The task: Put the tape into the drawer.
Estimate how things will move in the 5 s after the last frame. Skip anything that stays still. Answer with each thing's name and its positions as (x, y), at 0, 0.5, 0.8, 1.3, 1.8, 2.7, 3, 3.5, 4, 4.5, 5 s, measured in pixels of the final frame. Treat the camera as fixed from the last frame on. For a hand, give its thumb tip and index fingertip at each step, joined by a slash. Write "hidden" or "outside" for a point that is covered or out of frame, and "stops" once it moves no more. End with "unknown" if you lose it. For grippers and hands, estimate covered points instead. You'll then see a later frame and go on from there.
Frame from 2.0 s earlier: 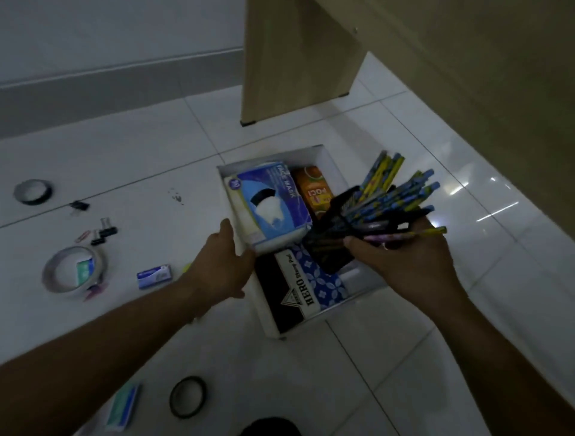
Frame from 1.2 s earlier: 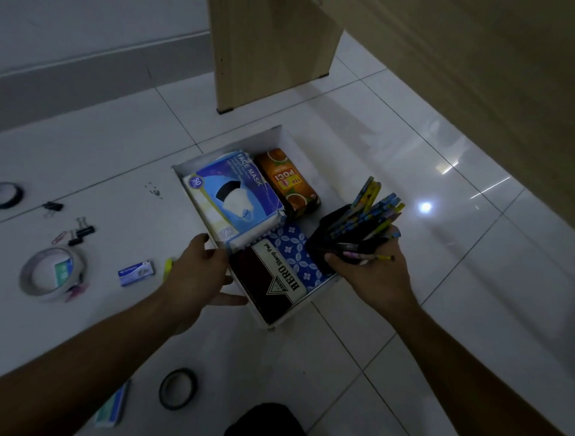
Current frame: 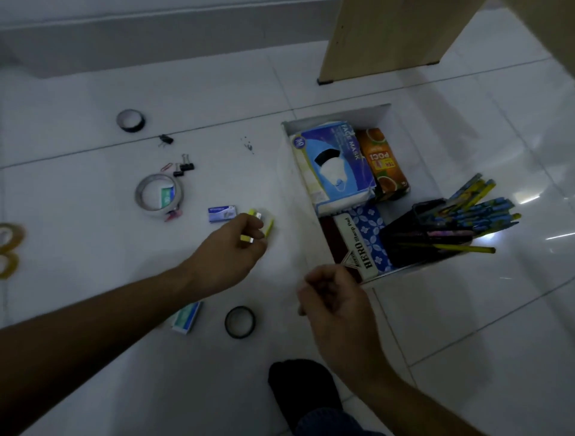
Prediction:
black tape roll: (240, 322) (240, 322) (220, 292) (114, 250) (96, 212) (70, 366) (89, 350) (273, 168) (369, 231) (369, 244) (364, 248)
small yellow tape roll: (5, 264) (5, 264) (5, 264) outside outside (23, 252) (56, 238) (192, 176) (342, 228) (341, 239) (340, 251)
small yellow tape roll: (7, 236) (7, 236) (7, 236) (7, 236) (7, 236) (29, 252) (63, 239) (199, 177) (349, 230) hidden hidden
small yellow tape roll: hidden hidden hidden (89, 343) (89, 343) hidden hidden (263, 181) hidden hidden hidden
left hand: (266, 237)/(265, 229) (194, 281)/(192, 261) (175, 267)/(170, 245) (44, 259)/(26, 240) (1, 245)/outside (35, 261)/(19, 233) (71, 248)/(63, 219) (203, 172)/(206, 146) (347, 238)/(369, 214) (355, 270)/(356, 250) (345, 255)/(341, 249)
right hand: (298, 284)/(302, 286) (221, 339)/(215, 287) (216, 303)/(211, 282) (106, 261)/(101, 240) (91, 220)/(87, 203) (79, 369)/(59, 371) (106, 349)/(74, 353) (259, 185)/(265, 141) (345, 240)/(349, 219) (357, 257)/(364, 231) (346, 269)/(359, 237)

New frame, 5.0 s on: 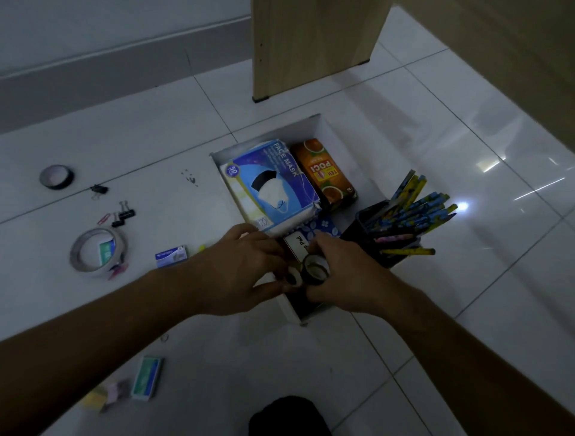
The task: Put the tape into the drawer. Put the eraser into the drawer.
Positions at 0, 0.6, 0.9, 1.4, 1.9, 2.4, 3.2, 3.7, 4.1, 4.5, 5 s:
black tape roll: (315, 269) (314, 288) stops
blue and white eraser: (171, 256) (171, 256) (171, 256) (171, 256) (160, 248) (146, 238) (252, 213) (290, 233) (281, 237) (275, 245) (267, 250)
green and blue staple box: (107, 251) (107, 251) (107, 251) (107, 251) (108, 243) (104, 232) (245, 227) (280, 240) hidden hidden hidden
left hand: (292, 284)/(292, 275) (274, 261)/(283, 257) (220, 242)/(225, 219) (111, 272)/(108, 258) (110, 251)/(98, 237) (111, 231)/(102, 217) (239, 201)/(244, 197) (277, 221)/(278, 213) (261, 235)/(247, 213) (258, 239)/(248, 216) (236, 245)/(228, 226)
right hand: (303, 294)/(310, 256) (306, 284)/(307, 268) (256, 228)/(256, 214) (136, 264)/(144, 247) (165, 270)/(161, 259) (136, 220)/(141, 225) (255, 189)/(250, 185) (291, 224)/(286, 210) (288, 222)/(283, 232) (276, 237)/(285, 238) (267, 226)/(277, 222)

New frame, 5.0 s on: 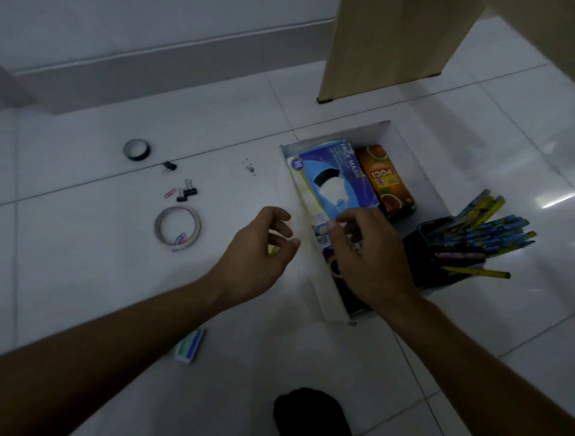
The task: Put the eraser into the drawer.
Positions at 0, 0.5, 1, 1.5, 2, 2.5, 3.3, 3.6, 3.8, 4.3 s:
green and blue staple box: (189, 345) (189, 345) (193, 339) (194, 309) (198, 284) (344, 234) hidden hidden hidden hidden
eraser in yellow sleeve: (137, 351) (137, 351) (133, 349) (152, 346) (170, 324) (269, 227) (441, 213) (447, 228) (445, 231) (458, 228)
left hand: (297, 235)/(292, 216) (173, 281)/(169, 268) (146, 337)/(115, 335) (165, 347)/(161, 335) (166, 331)/(175, 321) (274, 237)/(282, 240) (441, 219)/(432, 233) (440, 230)/(436, 238) (439, 240)/(444, 212) (455, 224)/(462, 214)
right hand: (330, 221)/(338, 220) (193, 301)/(183, 281) (198, 339)/(193, 329) (192, 318)/(196, 308) (200, 284)/(195, 280) (355, 223)/(362, 223) (471, 278)/(455, 285) (511, 295)/(496, 310) (492, 287)/(494, 270) (476, 269)/(488, 251)

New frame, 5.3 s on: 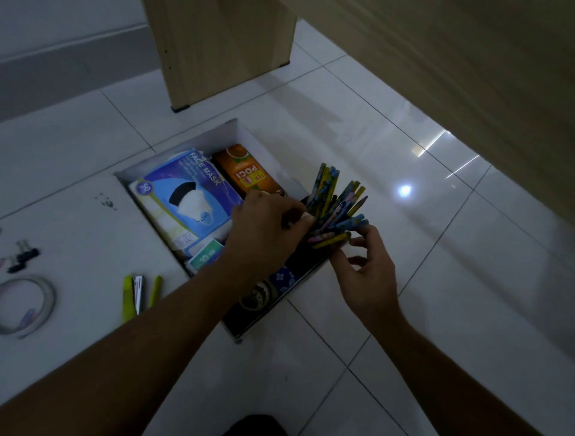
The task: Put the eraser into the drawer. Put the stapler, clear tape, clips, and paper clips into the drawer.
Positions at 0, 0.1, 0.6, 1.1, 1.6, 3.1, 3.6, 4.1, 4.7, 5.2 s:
eraser in yellow sleeve: (307, 216) (306, 217) (300, 217) (293, 216) stops
yellow-green stapler: (139, 296) (139, 296) (139, 296) (139, 296) (139, 296) (151, 203) (156, 201) stops
large clear tape roll: (23, 304) (23, 304) (23, 304) (23, 304) (23, 304) (23, 304) (23, 304) (24, 305) outside (186, 174)
black binder clip: (75, 385) (75, 385) (75, 385) (75, 385) (75, 385) (75, 385) (62, 377) (49, 369) (66, 348) (91, 267)
left hand: (313, 213)/(309, 212) (313, 210)/(305, 213) (303, 214)/(306, 209) (213, 233)/(218, 219) (86, 345)/(74, 323) (145, 331)/(139, 312) (79, 375)/(70, 350) (42, 377)/(42, 358) (75, 340)/(68, 347) (102, 265)/(95, 261)
right hand: (330, 244)/(345, 220) (330, 245)/(344, 218) (347, 242)/(348, 221) (318, 191)/(322, 165) (101, 321)/(99, 276) (158, 220)/(134, 185) (28, 280)/(12, 245) (34, 286)/(60, 271) (4, 263)/(14, 264) (203, 174)/(214, 197)

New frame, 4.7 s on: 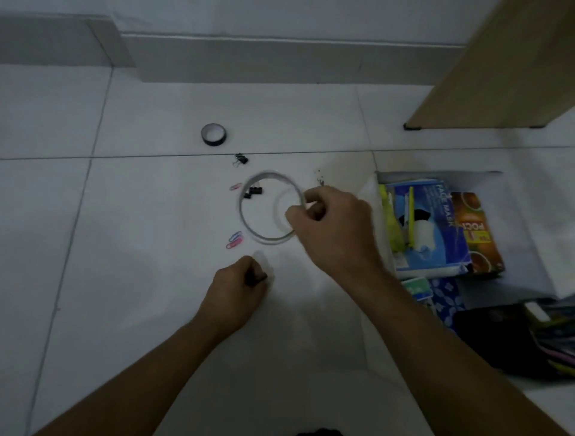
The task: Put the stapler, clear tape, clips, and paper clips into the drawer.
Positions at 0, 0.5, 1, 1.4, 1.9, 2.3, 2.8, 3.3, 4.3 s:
large clear tape roll: (271, 207) (435, 204) stops
black binder clip: (255, 279) (329, 238) (450, 247) (446, 306) hidden hidden hidden hidden hidden
pair of black binder clips: (252, 191) (252, 191) (252, 191) (252, 191) (252, 191) (252, 191) (246, 196) (247, 176) hidden
black binder clip: (241, 158) (241, 158) (241, 158) (241, 158) (241, 158) (241, 158) (241, 158) (241, 158) (266, 170)
left hand: (265, 278)/(259, 279) (333, 242)/(329, 235) (443, 250)/(436, 241) (415, 269)/(415, 239) (392, 264)/(391, 242) (265, 214)/(262, 205) (211, 200)/(202, 186) (214, 204)/(211, 191) (244, 212)/(248, 195)
right hand: (295, 206)/(298, 210) (455, 214)/(448, 238) (458, 230)/(448, 229) (436, 281)/(427, 289) (433, 265)/(429, 301) (282, 200)/(287, 197) (243, 196)/(252, 188) (243, 178)/(250, 175) (265, 171)/(262, 169)

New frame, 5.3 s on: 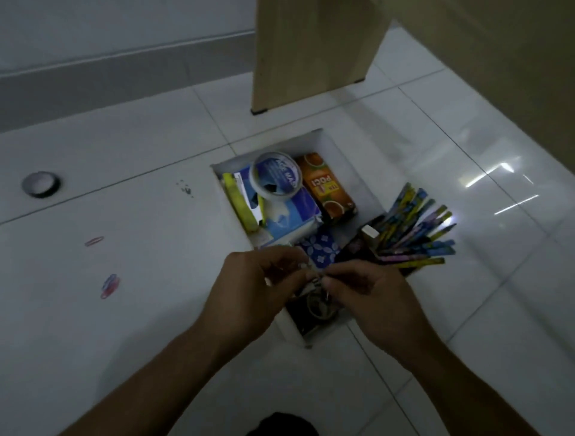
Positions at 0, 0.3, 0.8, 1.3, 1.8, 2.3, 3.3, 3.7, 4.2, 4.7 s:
black tape roll: (40, 184) (40, 184) (40, 184) (40, 184) (75, 209) (91, 234) (339, 263) (323, 256) (314, 250) (313, 248)
left hand: (312, 273)/(312, 262) (300, 274)/(301, 276) (158, 275)/(157, 262) (54, 278)/(42, 265) (76, 283)/(63, 266) (109, 280)/(116, 285) (302, 273)/(302, 265) (302, 279)/(308, 271) (295, 274)/(303, 264) (194, 256)/(191, 238)
right hand: (324, 281)/(319, 272) (310, 297)/(303, 297) (187, 265)/(180, 266) (51, 202)/(42, 180) (78, 222)/(81, 209) (87, 247)/(108, 246) (322, 280)/(335, 250) (315, 269)/(317, 241) (305, 258)/(311, 239) (188, 248)/(192, 232)

